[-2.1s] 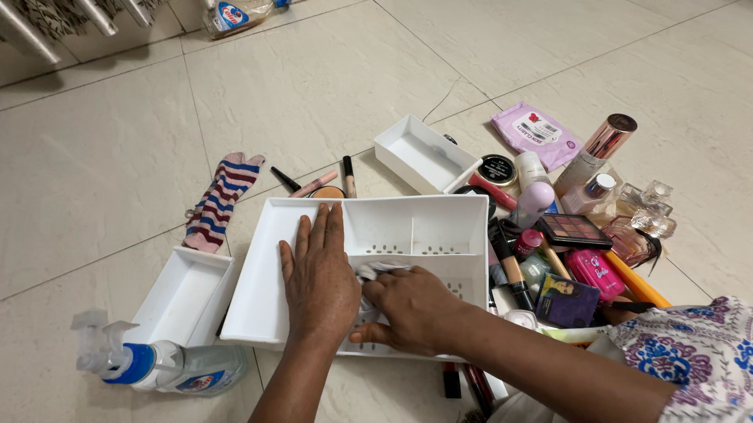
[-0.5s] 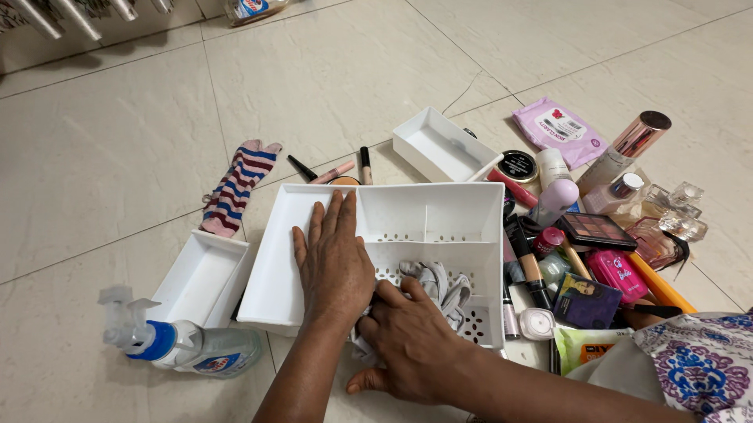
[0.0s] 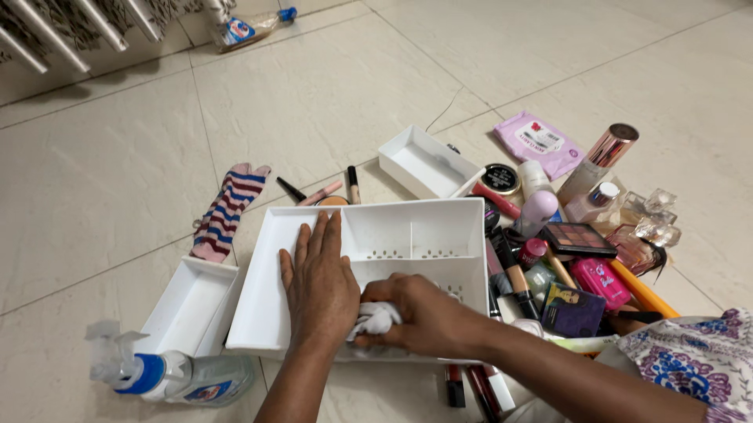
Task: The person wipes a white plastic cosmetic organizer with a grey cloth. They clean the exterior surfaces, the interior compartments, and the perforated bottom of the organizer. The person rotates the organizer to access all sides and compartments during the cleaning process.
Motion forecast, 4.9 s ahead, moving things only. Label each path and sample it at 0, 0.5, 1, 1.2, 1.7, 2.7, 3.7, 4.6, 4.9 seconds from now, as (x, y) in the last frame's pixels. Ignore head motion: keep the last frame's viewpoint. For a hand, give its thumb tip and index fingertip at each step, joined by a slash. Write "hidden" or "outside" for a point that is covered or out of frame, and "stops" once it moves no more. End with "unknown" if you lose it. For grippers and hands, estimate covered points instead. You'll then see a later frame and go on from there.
grey cloth: (376, 320) (420, 311) (419, 309) (396, 285) (387, 292) (456, 210) (419, 244) (434, 225) (435, 229)
left hand: (342, 260)/(330, 213) (341, 259)/(330, 211) (340, 259)/(330, 211) (341, 263)/(331, 213) (343, 264)/(332, 212) (360, 265)/(342, 205) (374, 280)/(382, 266) (390, 291)/(383, 257) (389, 291)/(383, 258)
right hand: (363, 347)/(354, 315) (394, 404)/(408, 352) (412, 358)/(401, 345) (388, 312)/(398, 293) (387, 332)/(410, 309) (467, 224)/(447, 194) (438, 266)/(408, 245) (448, 229)/(435, 201) (453, 234)/(439, 209)

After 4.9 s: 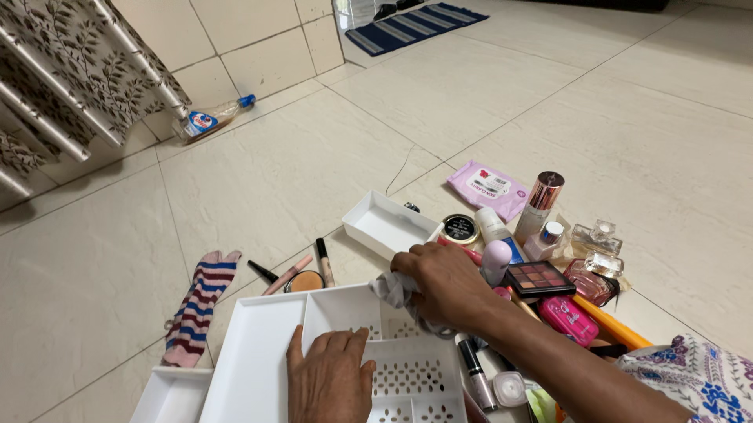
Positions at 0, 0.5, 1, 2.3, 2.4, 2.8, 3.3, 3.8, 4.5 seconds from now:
white plastic cosmetic organizer: (335, 364) (363, 345) (374, 337) (344, 336) (370, 292) (349, 341) (348, 341) (344, 338) (341, 338)
grey cloth: (402, 294) (446, 300) (437, 261) (269, 241) (225, 282) (287, 221) (295, 214) (297, 215) (268, 290)
left hand: (369, 366)/(359, 330) (424, 353)/(399, 342) (473, 396)/(462, 361) (339, 368)/(302, 283) (344, 368)/(306, 294) (333, 381)/(306, 312) (338, 375)/(304, 298) (340, 379)/(315, 290) (327, 394)/(319, 287)
right hand: (421, 295)/(403, 274) (451, 286)/(432, 267) (432, 249)/(409, 212) (242, 272)/(278, 244) (224, 337)/(249, 300) (295, 233)/(296, 219) (304, 227)/(295, 183) (314, 236)/(309, 214) (302, 318)/(278, 297)

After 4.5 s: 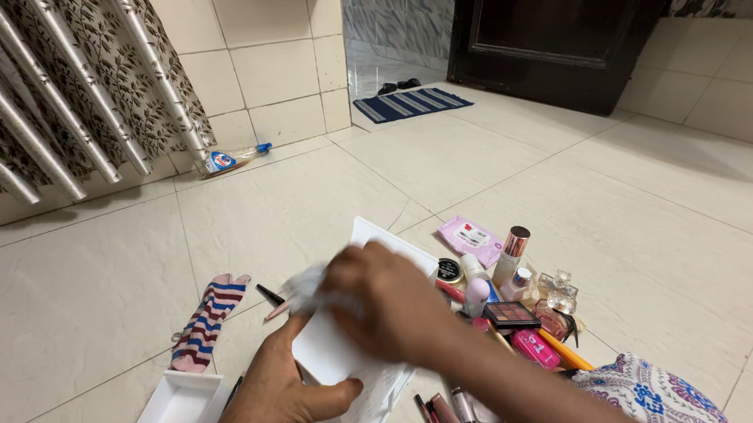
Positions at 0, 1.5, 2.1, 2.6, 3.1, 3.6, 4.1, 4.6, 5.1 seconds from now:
white plastic cosmetic organizer: (359, 341) (353, 337) (356, 321) (363, 312) (342, 311) (311, 312) (327, 320) (314, 318) (322, 317)
grey cloth: (315, 290) (329, 263) (343, 219) (340, 217) (334, 217) (327, 288) (287, 295) (328, 262) (289, 284)
left hand: (350, 381)/(341, 301) (355, 361)/(332, 301) (360, 356)/(321, 276) (366, 335)/(300, 259) (352, 327)/(324, 292) (271, 298)/(270, 286) (257, 304)/(255, 295) (265, 305)/(267, 298) (252, 299)/(254, 296)
right hand: (338, 314)/(323, 297) (341, 278)/(334, 271) (354, 230)/(351, 217) (351, 231)/(348, 217) (338, 227)/(341, 216) (322, 268)/(325, 260) (286, 325)/(294, 298) (309, 272)/(318, 258) (289, 321)/(298, 291)

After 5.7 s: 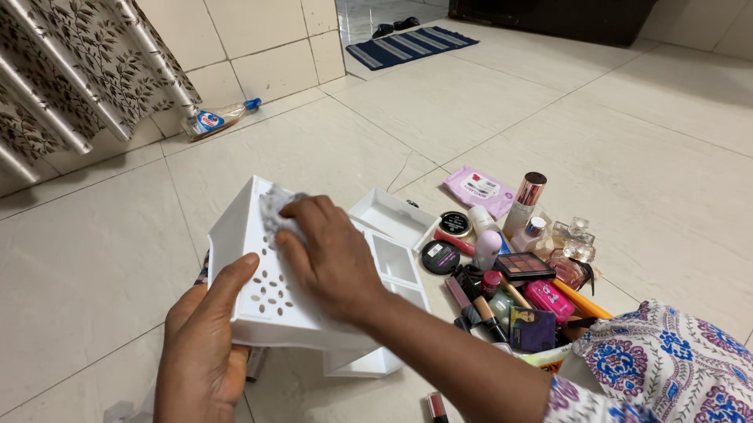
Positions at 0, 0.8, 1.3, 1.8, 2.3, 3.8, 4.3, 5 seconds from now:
white plastic cosmetic organizer: (312, 276) (302, 282) (313, 276) (321, 270) (288, 290) (287, 284) (294, 287) (303, 281)
grey cloth: (282, 214) (299, 209) (258, 246) (269, 245) (346, 252) (405, 270) (324, 282) (307, 277)
left hand: (248, 262)/(249, 269) (235, 258)/(240, 267) (233, 254)/(245, 267) (234, 253)/(244, 267) (221, 292)/(216, 282) (207, 284)/(205, 283) (217, 280)/(214, 283) (230, 267)/(233, 281)
right hand: (290, 237)/(293, 219) (290, 210)/(300, 201) (259, 270)/(265, 243) (270, 286)/(275, 250) (345, 262)/(353, 248) (406, 274)/(415, 258) (330, 308)/(332, 280) (293, 308)/(309, 292)

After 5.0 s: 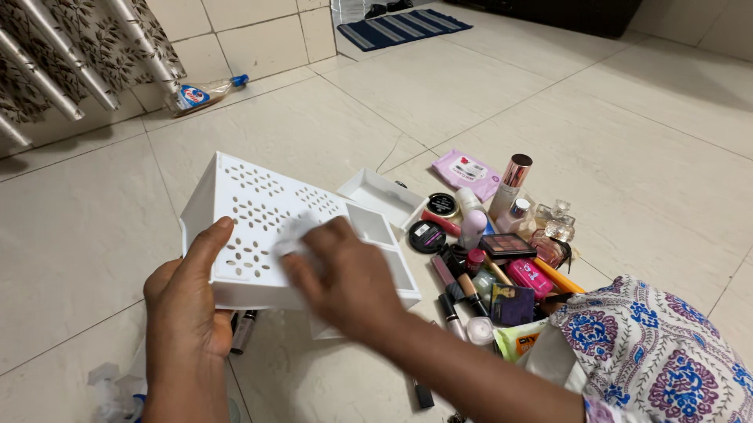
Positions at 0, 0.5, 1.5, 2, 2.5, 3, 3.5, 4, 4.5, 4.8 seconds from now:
white plastic cosmetic organizer: (294, 241) (288, 236) (308, 240) (305, 243) (293, 253) (278, 273) (256, 286) (259, 293) (271, 274) (282, 281)
grey cloth: (299, 235) (341, 222) (262, 154) (271, 131) (296, 153) (257, 211) (280, 232) (323, 243) (362, 176) (375, 177)
left hand: (222, 223)/(224, 240) (238, 231)/(229, 222) (340, 244)/(292, 225) (338, 264)/(299, 226) (330, 247)/(309, 220) (346, 241)/(318, 210) (354, 253)/(332, 225) (358, 250)/(327, 214) (340, 287)/(319, 233) (338, 285)/(311, 245)
right hand: (285, 264)/(301, 250) (335, 223)/(346, 217) (282, 168)/(280, 151) (276, 152)/(282, 132) (281, 157)/(286, 145) (245, 261)/(239, 195) (301, 265)/(249, 219) (278, 260)/(258, 230) (313, 198)/(297, 182) (329, 181)/(318, 165)

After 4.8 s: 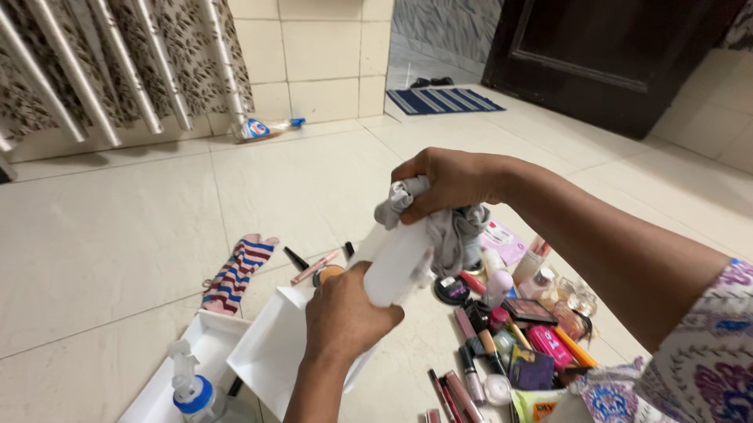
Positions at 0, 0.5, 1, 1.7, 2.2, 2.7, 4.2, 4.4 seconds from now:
white plastic cosmetic organizer: (347, 300) (326, 335) (314, 352) (337, 344) (334, 344) (332, 338) (335, 329) (333, 332)
grey cloth: (441, 226) (397, 229) (379, 270) (381, 260) (390, 250) (376, 284) (415, 273) (383, 267)
left hand: (394, 313)/(371, 275) (388, 309)/(365, 286) (389, 323)/(372, 318) (365, 371)/(339, 321) (367, 362)/(344, 314) (364, 355)/(346, 319) (374, 351)/(351, 312) (372, 349)/(353, 322)
right hand: (405, 223)/(394, 209) (392, 239)/(385, 211) (368, 283)/(374, 255) (373, 270)/(384, 257) (392, 267)/(388, 257) (375, 317)/(370, 305) (400, 249)/(395, 243) (387, 278)/(380, 274)

